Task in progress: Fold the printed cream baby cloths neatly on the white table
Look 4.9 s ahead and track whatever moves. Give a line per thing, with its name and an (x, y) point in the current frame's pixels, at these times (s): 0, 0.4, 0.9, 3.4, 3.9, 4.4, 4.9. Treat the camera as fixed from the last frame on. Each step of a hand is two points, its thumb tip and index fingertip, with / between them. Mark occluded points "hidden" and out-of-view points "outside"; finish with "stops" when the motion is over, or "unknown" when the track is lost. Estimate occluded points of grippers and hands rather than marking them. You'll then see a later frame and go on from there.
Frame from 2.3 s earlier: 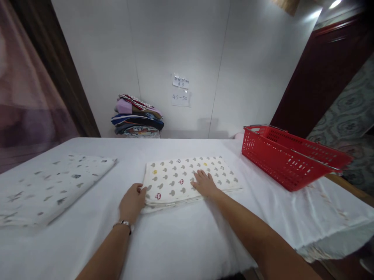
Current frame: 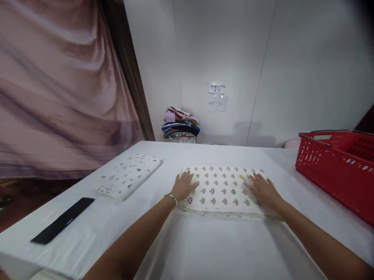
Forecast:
left hand: (197, 185)/(194, 176) (196, 195)/(193, 183) (189, 201)/(189, 191) (180, 199)/(181, 194) (177, 205)/(182, 204) (180, 205)/(185, 206) (183, 207)/(186, 209)
right hand: (251, 187)/(250, 178) (256, 196)/(256, 187) unknown

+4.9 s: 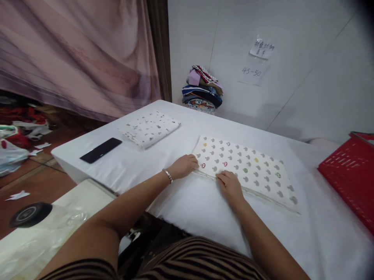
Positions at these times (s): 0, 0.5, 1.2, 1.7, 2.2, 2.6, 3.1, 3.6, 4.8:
right hand: (219, 178)/(215, 177) (219, 179)/(215, 176) (225, 181)/(220, 177) (274, 198)/(268, 193) (269, 194)/(263, 193) (269, 194)/(265, 194) (269, 198)/(264, 194) (271, 199)/(264, 194) (298, 212)/(285, 197)

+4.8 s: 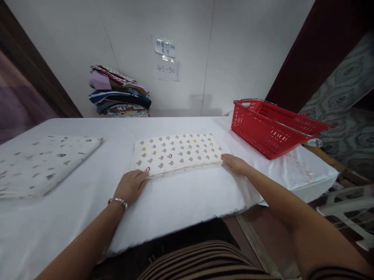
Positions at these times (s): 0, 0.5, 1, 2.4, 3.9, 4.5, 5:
left hand: (147, 178)/(149, 175) (144, 181)/(149, 176) (151, 179)/(153, 174) (167, 177)/(168, 176) (182, 154)/(182, 150) (184, 154)/(182, 148) (183, 146)/(184, 143)
right hand: (229, 163)/(220, 158) (228, 162)/(221, 159) (221, 165)/(213, 157) (190, 170)/(183, 170) unknown

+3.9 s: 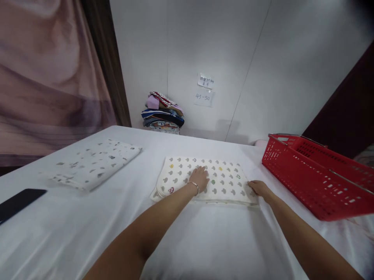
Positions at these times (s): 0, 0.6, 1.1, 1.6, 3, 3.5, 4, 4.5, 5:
cream mushroom-print baby cloth: (206, 180) (206, 180) (208, 180) (198, 175) (181, 179) (183, 179) (192, 183) (211, 188) (208, 183)
left hand: (208, 180)/(207, 175) (209, 180)/(207, 172) (210, 171)/(210, 168) (191, 156)/(198, 160) (169, 170)/(168, 170) (164, 170)/(163, 171) unknown

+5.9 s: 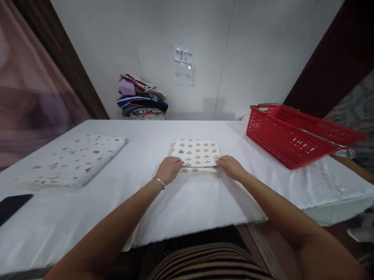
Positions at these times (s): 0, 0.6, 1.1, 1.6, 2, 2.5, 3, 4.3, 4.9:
left hand: (181, 166)/(186, 165) (178, 167)/(182, 166) (181, 168)/(182, 167) (175, 171)/(180, 170) (176, 172)/(179, 170) (187, 167)/(188, 168) (185, 173)/(187, 172) (192, 151)/(186, 145) (188, 151)/(183, 144)
right hand: (221, 165)/(215, 165) (219, 172)/(215, 169) (221, 164)/(217, 163) (222, 173)/(216, 171) (206, 169)/(203, 168) (206, 167)/(206, 170) (206, 173)/(201, 171) (202, 157)/(206, 151) (215, 153)/(215, 148)

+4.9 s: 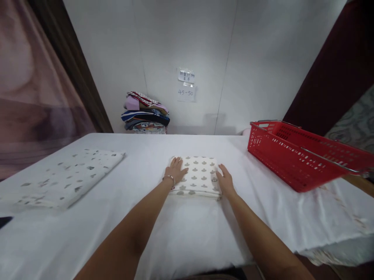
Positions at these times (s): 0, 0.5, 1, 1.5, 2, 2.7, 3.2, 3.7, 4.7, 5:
cream mushroom-print baby cloth: (196, 175) (184, 173) (171, 174) (171, 173) (170, 175) (172, 175) (171, 175) (170, 176) stops
left hand: (186, 168)/(182, 160) (170, 163)/(161, 159) (160, 163)/(153, 159) (192, 181)/(191, 178) (191, 197)/(193, 184) (187, 186)/(189, 182) (188, 193)/(193, 188) (188, 194)/(192, 190) (141, 198)/(146, 186) (140, 197)/(150, 185)
right hand: (215, 172)/(216, 166) (202, 183)/(206, 171) (191, 194)/(194, 180) (195, 197)/(192, 185) (199, 194)/(196, 180) (204, 187)/(201, 175) (198, 192)/(196, 184) (194, 187)/(197, 179) (192, 188)/(198, 176) (193, 186)/(198, 176)

